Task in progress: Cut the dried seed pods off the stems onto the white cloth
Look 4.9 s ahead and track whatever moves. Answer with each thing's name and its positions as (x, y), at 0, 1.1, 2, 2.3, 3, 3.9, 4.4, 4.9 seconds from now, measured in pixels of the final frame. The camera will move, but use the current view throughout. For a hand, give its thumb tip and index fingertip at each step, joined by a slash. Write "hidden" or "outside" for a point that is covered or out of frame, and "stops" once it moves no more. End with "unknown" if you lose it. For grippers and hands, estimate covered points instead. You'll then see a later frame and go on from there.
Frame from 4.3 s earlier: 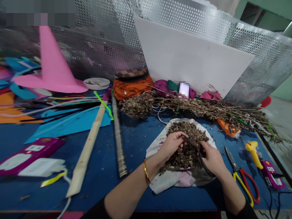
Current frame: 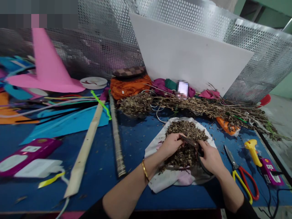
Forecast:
left hand: (185, 142)/(186, 144) (187, 139)/(186, 143) (186, 141)/(187, 143) (185, 142)/(187, 144) (188, 139)/(186, 144) (184, 133)/(184, 130) (182, 133)/(185, 131) (187, 139)/(188, 140)

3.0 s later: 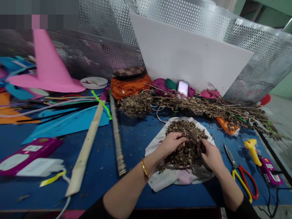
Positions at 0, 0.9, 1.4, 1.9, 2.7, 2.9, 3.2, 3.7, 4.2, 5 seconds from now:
left hand: (188, 139)/(186, 144) (184, 133)/(184, 130) (182, 132)/(185, 130) (187, 138)/(188, 139) (187, 138)/(186, 143) (187, 136)/(187, 137) (187, 138)/(188, 135) (188, 137)/(185, 137) (187, 139)/(187, 139) (186, 140)/(184, 137)

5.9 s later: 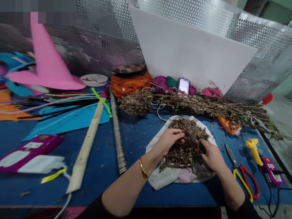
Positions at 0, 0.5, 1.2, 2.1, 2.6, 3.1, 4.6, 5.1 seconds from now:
left hand: (187, 134)/(186, 135) (184, 132)/(185, 130) (187, 135)/(187, 133) (188, 135)/(185, 133) (185, 132)/(182, 127) (185, 133)/(183, 128) (187, 135)/(187, 134) (187, 135)/(187, 136)

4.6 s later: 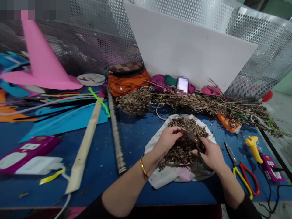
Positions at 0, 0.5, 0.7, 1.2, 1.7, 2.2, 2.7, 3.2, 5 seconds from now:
black-handled scissors: (197, 142) (197, 144) (197, 143) (196, 143) (199, 139) (203, 140) (238, 132) (260, 140) (226, 135)
left hand: (186, 133)/(186, 133) (186, 134)/(186, 135) (186, 134)/(185, 135) (187, 134)/(186, 137) (175, 129)/(181, 122) (180, 126)/(184, 126) (194, 147)/(197, 136) unknown
right hand: (193, 150)/(197, 141) (194, 150)/(198, 145) (195, 150)/(198, 145) (194, 150)/(197, 145) (198, 145)/(203, 134) (201, 144)/(205, 133) (249, 133)/(233, 126) (266, 141)/(255, 132) (223, 129)/(222, 128)

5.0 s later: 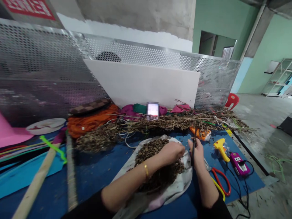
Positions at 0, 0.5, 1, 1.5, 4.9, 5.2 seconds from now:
black-handled scissors: (194, 145) (183, 148) (184, 149) (187, 155) stops
single dried stem with seed pods: hidden hidden hidden hidden (239, 123) (249, 105)
left hand: (181, 154)/(181, 157) (165, 178)/(172, 172) (165, 179)/(171, 171) (165, 180)/(170, 171) (190, 122)/(190, 124) (186, 125)/(188, 124)
right hand: (189, 140)/(191, 139) (184, 153)/(188, 145) (186, 155)/(189, 148) (214, 130)/(214, 132) (247, 128)/(245, 129) (248, 99)/(246, 104)

